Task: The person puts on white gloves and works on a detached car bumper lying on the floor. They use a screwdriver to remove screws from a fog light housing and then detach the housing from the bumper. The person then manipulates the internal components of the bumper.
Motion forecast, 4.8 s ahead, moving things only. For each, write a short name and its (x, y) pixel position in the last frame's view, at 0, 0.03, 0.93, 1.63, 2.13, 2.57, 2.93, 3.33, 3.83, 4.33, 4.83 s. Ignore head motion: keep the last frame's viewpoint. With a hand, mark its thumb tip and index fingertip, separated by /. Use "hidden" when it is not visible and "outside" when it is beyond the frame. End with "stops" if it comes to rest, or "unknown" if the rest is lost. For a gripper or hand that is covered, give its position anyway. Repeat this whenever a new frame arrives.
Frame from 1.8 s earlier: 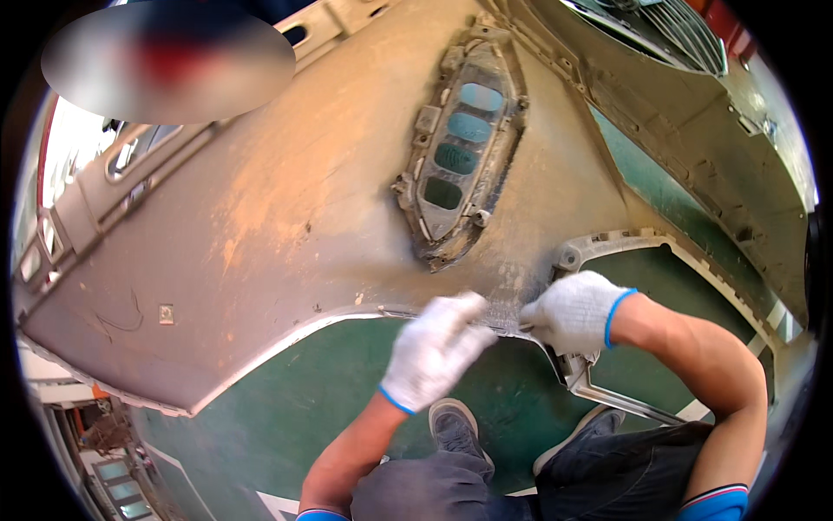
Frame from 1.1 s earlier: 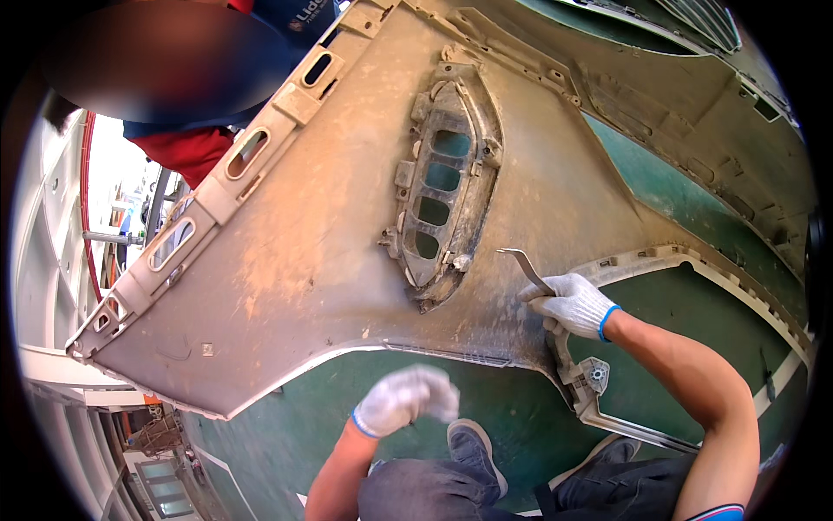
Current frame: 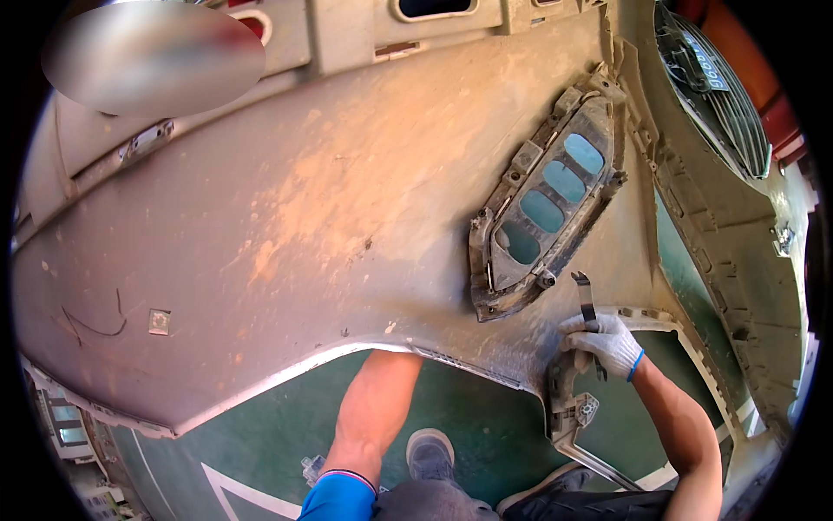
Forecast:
car bumper cover: (462, 228) (463, 229) (454, 203) (498, 182) (528, 257) (478, 290) (488, 280) (493, 283) (505, 284) (557, 290) (566, 288)
metal pry tool: (590, 319) (590, 320) (570, 333) (509, 405) hidden hidden hidden hidden (663, 518) outside outside
left hand: (401, 270)/(429, 261) (401, 271)/(429, 261) (395, 265)/(434, 253) (410, 298)/(441, 289) (483, 392)/(507, 326) (548, 427)/(553, 343) (566, 420)/(573, 338) (565, 421)/(575, 345) (576, 338)/(578, 264) (587, 323)/(585, 265) (589, 334)/(589, 274)
right hand: (572, 341)/(562, 334) (572, 340)/(562, 334) (561, 360)/(550, 353) (515, 391)/(520, 374) (564, 406)/(560, 395) (622, 430)/(640, 407) (635, 441)/(666, 414) (637, 450)/(679, 419) (633, 467)/(689, 430) (644, 475)/(697, 443) (644, 471)/(700, 436)

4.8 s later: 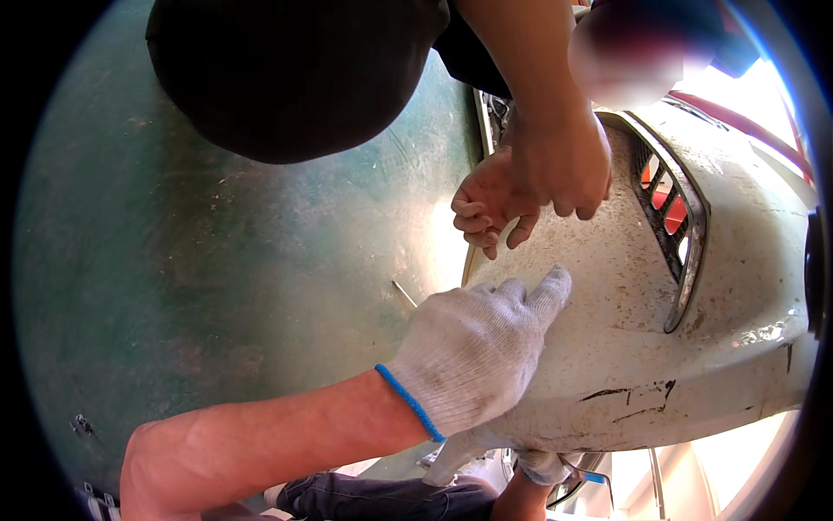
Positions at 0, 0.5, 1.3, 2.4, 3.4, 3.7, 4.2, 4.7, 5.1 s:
car bumper cover: (651, 313) (650, 310) (653, 286) (383, 50) (302, 56) (326, 53) (480, 41) (521, 29) (496, 28)
metal pry tool: (582, 474) (580, 473) hidden (338, 417) (350, 424) (364, 419) (380, 405) (362, 377) (359, 382)
left hand: (524, 342)/(549, 274) (507, 349)/(528, 285) (590, 302)/(602, 267) (304, 222)/(311, 195) (263, 228)/(258, 222) (192, 374)/(180, 367) (443, 377)/(380, 335) (572, 314)/(383, 237) (470, 294)/(394, 241)
right hand: (500, 451)/(552, 414) (509, 449)/(558, 411) (428, 433)/(434, 414) (350, 412)/(347, 391) (358, 433)/(347, 402) (367, 447)/(350, 405) (394, 420)/(369, 394) (377, 399)/(350, 379) (373, 403)/(346, 380)

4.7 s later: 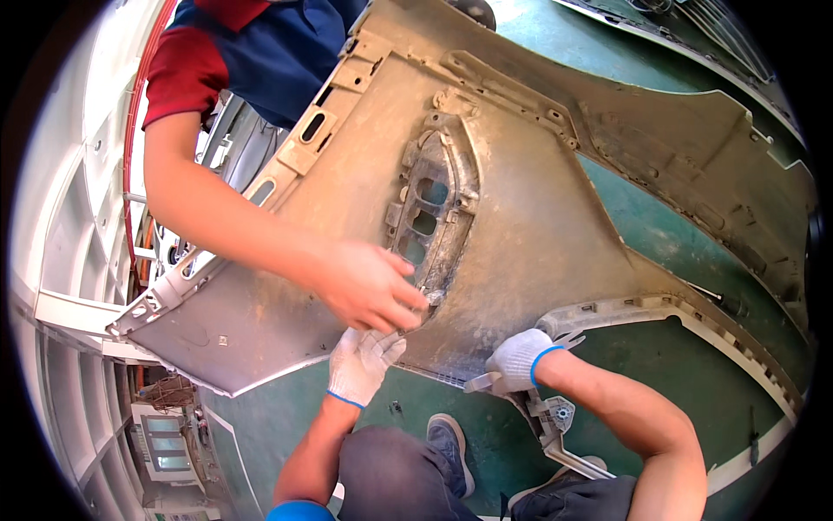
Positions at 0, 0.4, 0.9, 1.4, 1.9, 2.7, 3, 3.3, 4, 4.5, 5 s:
car bumper cover: (391, 215) (387, 236) (405, 238) (418, 258) (412, 257) (411, 261) (409, 264) (398, 268) (398, 273) (399, 273) (411, 253)
metal pry tool: (501, 375) (503, 379) (509, 380) (512, 387) (493, 379) (489, 373) (483, 366) (476, 338) (420, 290) (433, 267) (480, 274)
left hand: (361, 322)/(383, 315) (382, 321)/(389, 314) (395, 327)/(405, 313) (402, 333)/(412, 316) (404, 327)/(414, 314) (402, 325)/(414, 314) (403, 325)/(414, 314) (401, 337)/(412, 320) (408, 331)/(427, 331) (412, 332)/(424, 321) (411, 329)/(423, 325)
right hand: (500, 388)/(503, 378) (501, 391)/(504, 379) (500, 392)/(516, 378) (505, 401)/(520, 385) (488, 395)/(496, 372) (484, 387)/(493, 367) (482, 378)/(487, 355) (484, 352)/(475, 320) (441, 294)/(411, 266) (449, 270)/(429, 248) (492, 288)/(481, 260)

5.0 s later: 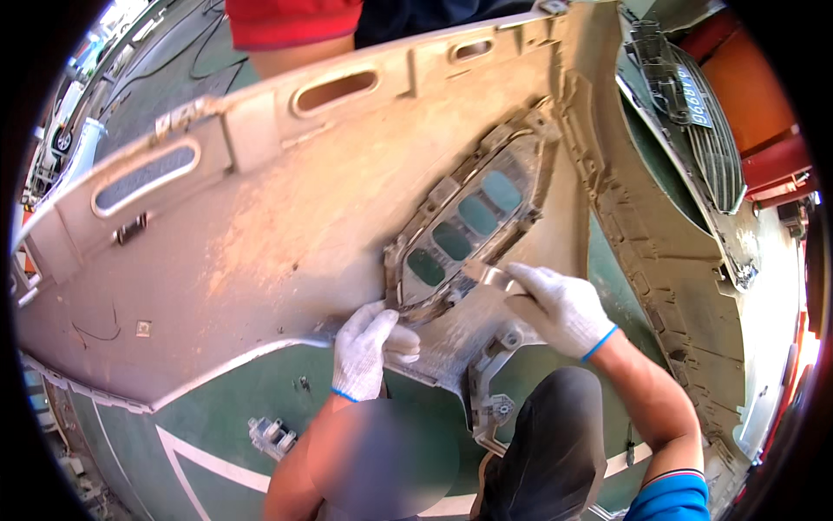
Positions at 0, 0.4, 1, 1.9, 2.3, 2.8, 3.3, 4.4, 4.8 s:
car bumper cover: (404, 221) (407, 195) (417, 205) (397, 223) (387, 227) (390, 228) (386, 226) (397, 226) (400, 224)
metal pry tool: (508, 283) (496, 278) (483, 282) (425, 279) (405, 275) (410, 265) (415, 269) (421, 283) (421, 288)
left hand: (387, 312)/(393, 307) (387, 310)/(383, 307) (393, 322)/(390, 302) (423, 297)/(414, 292) (425, 294)/(411, 290) (426, 304)/(409, 291) (413, 304)/(406, 292) (423, 284)/(423, 295) (422, 284)/(420, 297)
right hand: (518, 300)/(512, 269) (511, 294)/(509, 262) (506, 299)/(492, 268) (469, 271)/(432, 260) (443, 258)/(413, 254) (446, 247)/(441, 246) (450, 262)/(444, 256) (460, 282)/(438, 269) (466, 289)/(439, 274)

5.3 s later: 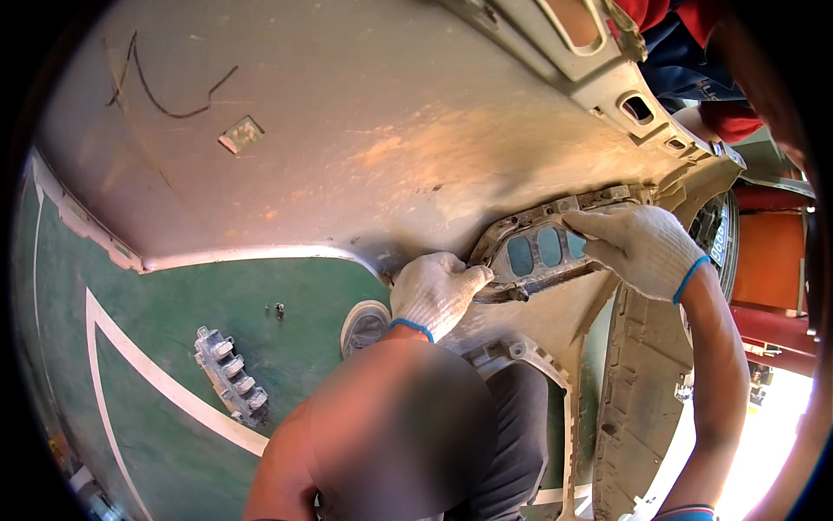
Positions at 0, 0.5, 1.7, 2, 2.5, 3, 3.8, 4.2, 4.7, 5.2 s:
metal pry tool: (568, 223) (559, 219) (579, 205) (555, 242) (552, 240) (549, 238) (560, 229) (556, 229) (557, 235) (544, 243)
right hand: (595, 245)/(575, 215) (588, 232)/(571, 214) (579, 230)/(588, 217) (558, 261)/(568, 259) (558, 268)/(565, 266) (560, 264)/(565, 261) (574, 239)/(579, 239) (551, 237)/(573, 246) (559, 244)/(571, 250) (543, 256)/(562, 261)

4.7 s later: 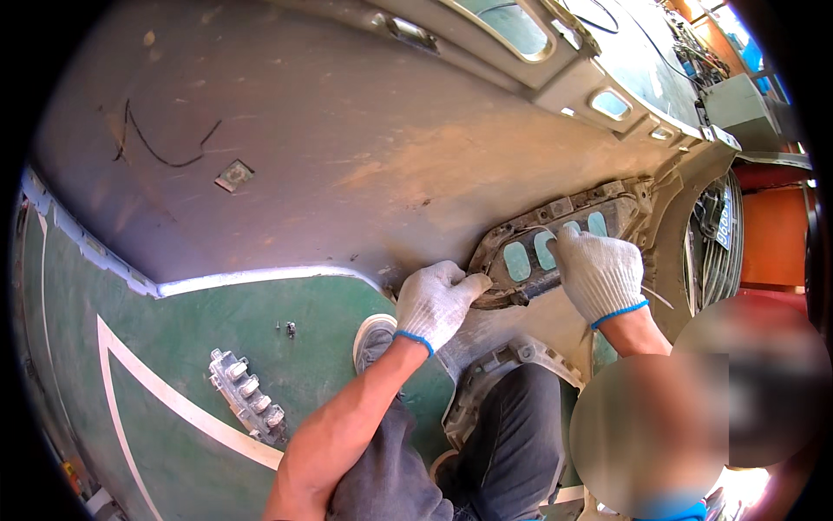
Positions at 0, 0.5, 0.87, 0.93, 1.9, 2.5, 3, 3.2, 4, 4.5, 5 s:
metal pry tool: (554, 236) (542, 245) (543, 242) (542, 242) hidden (619, 185) (614, 209) (610, 211) (582, 228) (551, 239) (549, 241)
right hand: (557, 244)/(570, 249) (542, 258)/(561, 261) (546, 259)/(561, 262) (545, 260)/(560, 263) (629, 214)/(630, 212) (625, 206)/(629, 208) (618, 222)/(623, 222) (617, 222)/(618, 222) (575, 238)/(593, 248) (546, 253)/(564, 257) (552, 266)/(562, 265)

